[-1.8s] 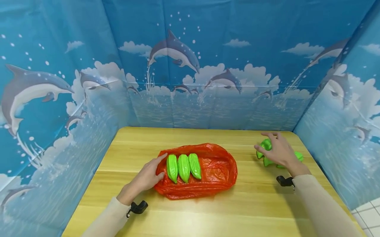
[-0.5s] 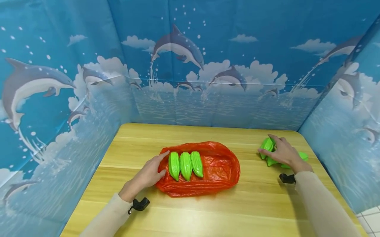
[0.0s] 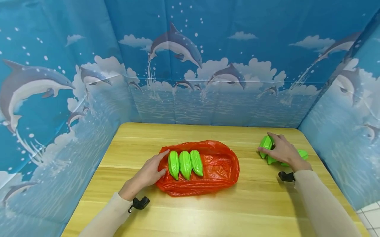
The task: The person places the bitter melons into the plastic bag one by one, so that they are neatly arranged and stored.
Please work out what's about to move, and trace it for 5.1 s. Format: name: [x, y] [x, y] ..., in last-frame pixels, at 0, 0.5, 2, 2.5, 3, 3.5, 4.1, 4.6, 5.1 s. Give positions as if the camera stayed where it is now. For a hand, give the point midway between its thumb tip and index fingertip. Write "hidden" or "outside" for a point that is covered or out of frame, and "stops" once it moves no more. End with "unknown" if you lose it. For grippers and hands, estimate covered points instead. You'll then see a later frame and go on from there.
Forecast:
green bitter melon: [265, 145] [266, 146] [263, 143] [257, 145] [252, 145] [249, 143] [244, 141] [241, 142] [235, 145]
right hand: [269, 141] [270, 141] [266, 138] [259, 140] [254, 140] [252, 140] [247, 139] [243, 138] [237, 141]

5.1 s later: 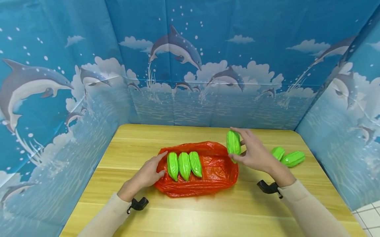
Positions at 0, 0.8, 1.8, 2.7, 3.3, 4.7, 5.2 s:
green bitter melon: [233, 145] [226, 150] [217, 154] [211, 156] [209, 158] [207, 165] [207, 165]
right hand: [236, 142] [228, 146] [219, 151] [213, 152] [211, 154] [211, 159] [212, 159]

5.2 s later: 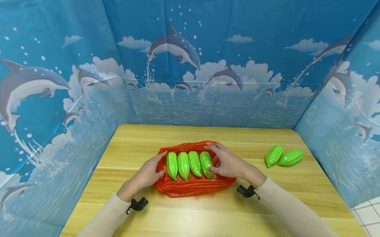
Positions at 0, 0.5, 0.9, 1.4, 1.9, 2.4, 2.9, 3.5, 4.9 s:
right hand: [211, 158] [219, 154] [232, 148] [262, 145] [286, 145] [300, 148] [303, 151] [299, 151] [293, 151]

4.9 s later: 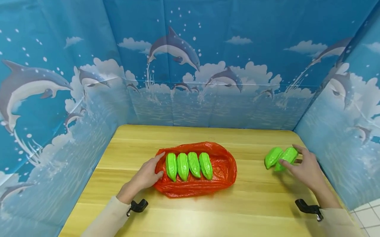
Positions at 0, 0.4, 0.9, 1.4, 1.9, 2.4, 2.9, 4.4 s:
green bitter melon: [286, 159] [277, 158] [263, 156] [246, 154] [224, 154] [206, 157] [196, 162] [194, 163]
left hand: [169, 162] [171, 162] [170, 160] [172, 156] [175, 157] stops
right hand: [292, 152] [283, 152] [267, 149] [250, 147] [227, 148] [208, 151] [197, 156] [217, 151]

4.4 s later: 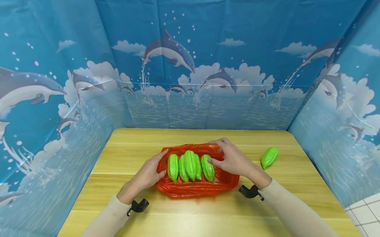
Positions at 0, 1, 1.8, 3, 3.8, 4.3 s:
right hand: [214, 151] [240, 140] [263, 139] [277, 148] [276, 149] [273, 148]

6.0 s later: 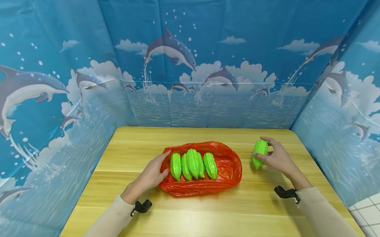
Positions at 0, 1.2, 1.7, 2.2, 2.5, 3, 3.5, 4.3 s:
green bitter melon: [259, 153] [253, 150] [249, 149] [242, 150] [238, 152] [230, 153] [221, 155] [211, 160]
right hand: [263, 146] [256, 142] [252, 140] [245, 141] [241, 143] [233, 145] [224, 147] [215, 151]

